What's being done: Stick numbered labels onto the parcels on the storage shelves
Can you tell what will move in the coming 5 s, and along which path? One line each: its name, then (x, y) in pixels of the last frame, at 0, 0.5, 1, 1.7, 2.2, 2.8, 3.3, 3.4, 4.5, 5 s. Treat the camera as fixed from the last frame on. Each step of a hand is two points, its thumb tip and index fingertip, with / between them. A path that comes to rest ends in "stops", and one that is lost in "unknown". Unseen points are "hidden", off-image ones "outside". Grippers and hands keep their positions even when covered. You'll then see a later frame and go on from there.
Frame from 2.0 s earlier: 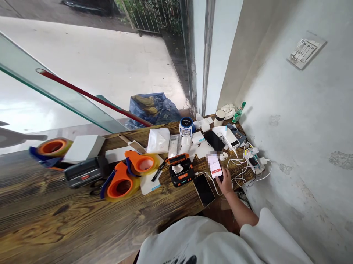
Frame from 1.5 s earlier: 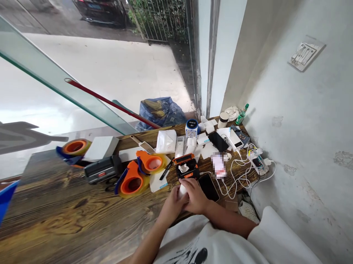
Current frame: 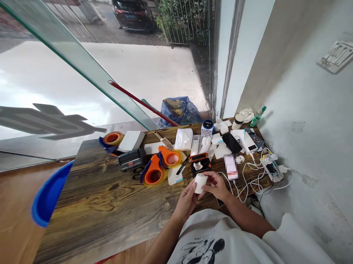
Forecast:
white label paper roll: (200, 183) (193, 184) (182, 182) (177, 188) (179, 189) (179, 194) (180, 190) (180, 191) (176, 194) (179, 193)
left hand: (197, 183)/(202, 178) (192, 190)/(194, 178) (178, 192)/(181, 184) (170, 183)/(185, 184) (176, 187)/(186, 186) (172, 189)/(187, 195) (172, 190)/(187, 193) (170, 188)/(185, 194) (173, 194)/(184, 187) (180, 192)/(186, 185)
right hand: (201, 190)/(202, 176) (193, 193)/(196, 176) (179, 193)/(186, 175) (174, 197)/(183, 179) (170, 205)/(180, 177) (167, 214)/(179, 181) (174, 207)/(181, 177) (171, 208)/(180, 178) (168, 211)/(173, 181) (173, 209)/(175, 182)

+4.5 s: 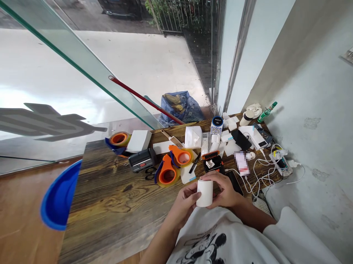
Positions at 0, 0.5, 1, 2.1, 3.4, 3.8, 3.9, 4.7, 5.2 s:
white label paper roll: (205, 193) (206, 192) (202, 184) (200, 182) (220, 162) (212, 163) stops
left hand: (204, 193)/(208, 185) (208, 191)/(209, 183) (199, 182)/(203, 176) (195, 178)/(199, 173) (210, 170)/(211, 169) (204, 174)/(210, 167) (204, 174)/(209, 167) (206, 162)/(208, 153) (206, 171)/(211, 168)
right hand: (200, 209)/(201, 180) (201, 207)/(201, 181) (205, 195)/(201, 171) (208, 181)/(205, 169) (220, 167)/(221, 161) (214, 166)/(212, 161) (214, 166)/(212, 161) (216, 166)/(214, 167) (218, 168)/(215, 168)

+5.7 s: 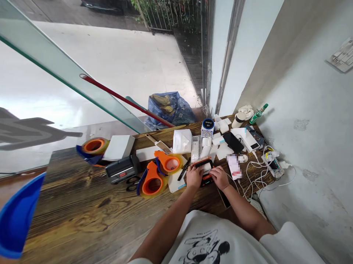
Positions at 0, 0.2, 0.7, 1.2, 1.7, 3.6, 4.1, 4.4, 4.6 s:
left hand: (202, 168)/(203, 166) (201, 169)/(203, 165) (201, 170)/(200, 157) (200, 177)/(205, 170) (196, 184)/(204, 172) (195, 183)/(196, 171) unknown
right hand: (210, 173)/(206, 174) (210, 173)/(206, 174) (210, 173)/(207, 174) (211, 173)/(208, 172) (216, 175)/(210, 166) (214, 166)/(214, 162) (211, 166)/(212, 164) (212, 165)/(213, 166) (212, 164)/(213, 166)

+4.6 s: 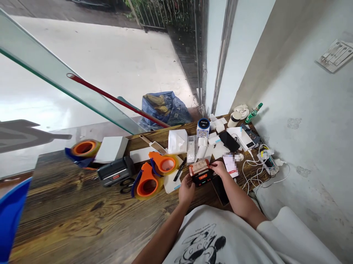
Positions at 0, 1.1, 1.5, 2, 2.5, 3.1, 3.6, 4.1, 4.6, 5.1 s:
white label paper roll: hidden (201, 165) (201, 165) (201, 166) (207, 166) (223, 151) (220, 149) stops
black and orange label printer: (201, 172) (198, 167) (199, 168) (200, 172) (199, 173) (201, 166) (200, 168) (200, 169) (199, 163) (199, 163)
crumpled white paper roll: (202, 147) (202, 147) (202, 147) (202, 147) (202, 147) (202, 147) (202, 147) (200, 150) (206, 157) (205, 174)
left hand: (192, 182)/(192, 172) (201, 169)/(197, 167) (199, 166)/(194, 167) (193, 170)/(195, 168) (190, 175)/(196, 170) (196, 174)/(202, 173) (193, 177)/(201, 174) (193, 182)/(202, 176) (201, 167)/(198, 158) (204, 175)/(204, 172)
right hand: (208, 164)/(209, 166) (205, 165)/(203, 162) (203, 170)/(201, 163) (202, 172)/(201, 163) (208, 171)/(212, 164) (221, 154)/(222, 149) (204, 145)/(206, 143) (197, 144)/(200, 142) (200, 161)/(202, 157) (202, 184)/(207, 167)

